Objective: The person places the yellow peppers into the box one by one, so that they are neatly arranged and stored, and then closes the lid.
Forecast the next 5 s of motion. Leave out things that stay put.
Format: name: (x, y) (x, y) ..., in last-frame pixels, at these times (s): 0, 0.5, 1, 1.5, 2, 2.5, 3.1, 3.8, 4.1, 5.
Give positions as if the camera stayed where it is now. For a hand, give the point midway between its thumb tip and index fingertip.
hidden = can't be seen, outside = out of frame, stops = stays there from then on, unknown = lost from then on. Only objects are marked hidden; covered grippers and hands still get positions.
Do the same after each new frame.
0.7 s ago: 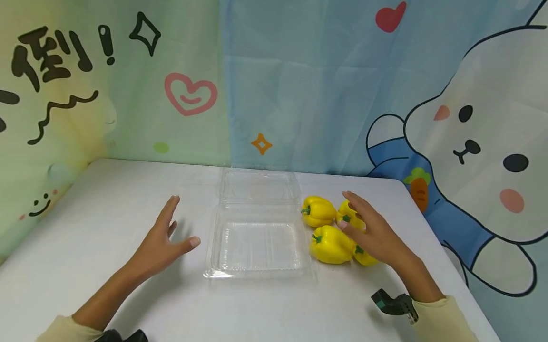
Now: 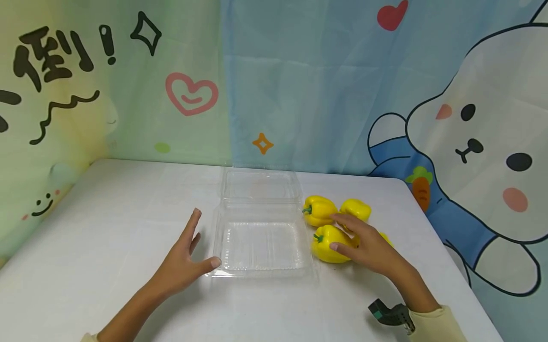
yellow bell pepper: (333, 244) (333, 244) (331, 243) (330, 244) (330, 243) (331, 240) (334, 235) (329, 223) (320, 224) (296, 240)
left hand: (217, 231) (226, 235) (232, 243) stops
right hand: (335, 229) (332, 231) (333, 237) (331, 237) (331, 236) (334, 233) (339, 228) (339, 219) (331, 223) (309, 238)

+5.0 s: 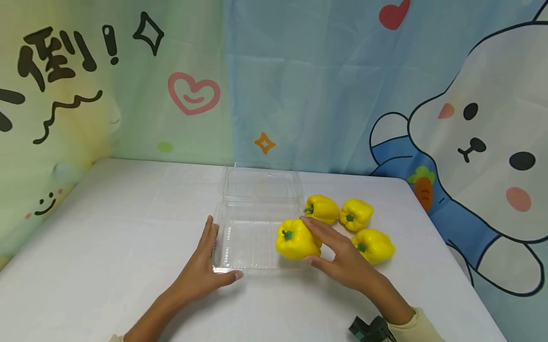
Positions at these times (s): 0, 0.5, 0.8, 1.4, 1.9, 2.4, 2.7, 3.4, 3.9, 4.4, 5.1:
yellow bell pepper: (298, 239) (292, 244) (287, 250) stops
right hand: (311, 237) (304, 242) (296, 248) (293, 246) (293, 243) (293, 244) (295, 241) (299, 236) (315, 222) (321, 206) (323, 195)

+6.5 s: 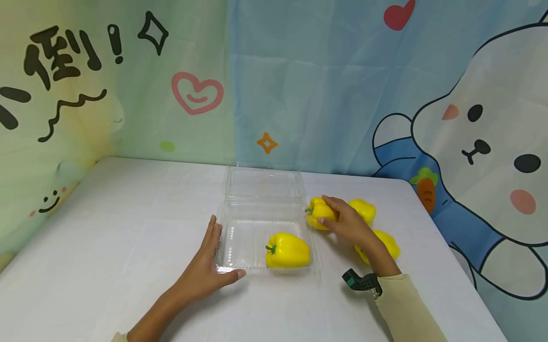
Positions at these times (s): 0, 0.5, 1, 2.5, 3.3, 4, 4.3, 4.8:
yellow bell pepper: (323, 214) (328, 206) (330, 202) (312, 203) (298, 213) (293, 216) (289, 218) (286, 219)
right hand: (326, 206) (333, 199) (335, 196) (319, 197) (305, 207) (298, 211) (297, 214) (297, 216)

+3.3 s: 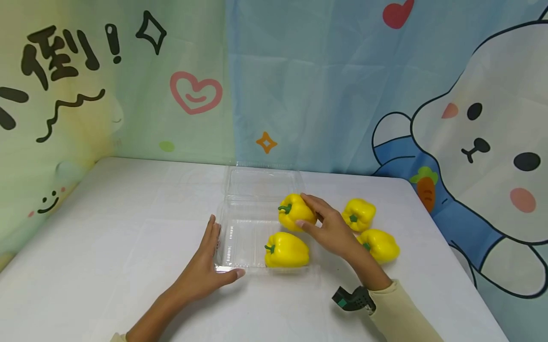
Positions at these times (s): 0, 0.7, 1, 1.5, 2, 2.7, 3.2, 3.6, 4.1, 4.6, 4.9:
yellow bell pepper: (297, 213) (292, 216) (289, 218) (285, 219) stops
right hand: (305, 207) (298, 211) (297, 214) (296, 216) (297, 213) (290, 218) (291, 218) (291, 218) (292, 216) (294, 213) (299, 207)

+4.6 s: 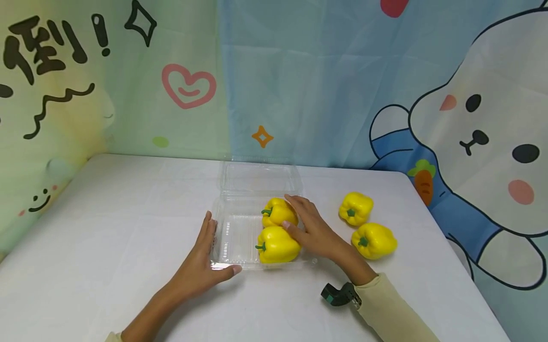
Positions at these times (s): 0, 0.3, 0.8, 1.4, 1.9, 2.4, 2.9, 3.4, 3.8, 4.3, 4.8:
yellow bell pepper: (374, 241) (374, 241) (374, 241) (374, 241) (374, 241) (374, 241) (374, 241) (370, 239) (369, 241) (360, 238) (354, 228)
right hand: (291, 208) (296, 202) (309, 201) (333, 213) (356, 218) (374, 221) (377, 228) (377, 232) (377, 232) (369, 230) (365, 222)

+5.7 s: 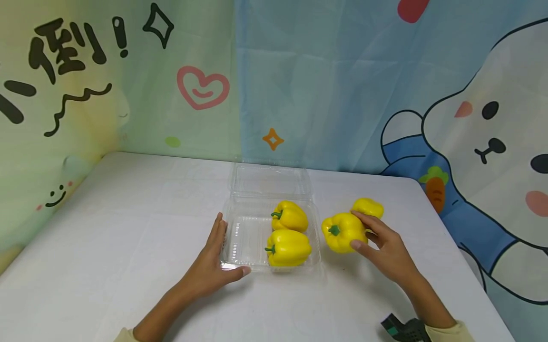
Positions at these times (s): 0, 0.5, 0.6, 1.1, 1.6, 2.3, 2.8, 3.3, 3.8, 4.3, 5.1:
yellow bell pepper: (344, 233) (333, 232) (330, 230) (320, 228) (302, 222) (283, 221) (256, 226) (246, 237) (245, 238) (245, 241) (245, 243)
right hand: (356, 224) (343, 223) (342, 222) (330, 220) (314, 215) (292, 213) (264, 218) (253, 227) (253, 228) (248, 234) (247, 238)

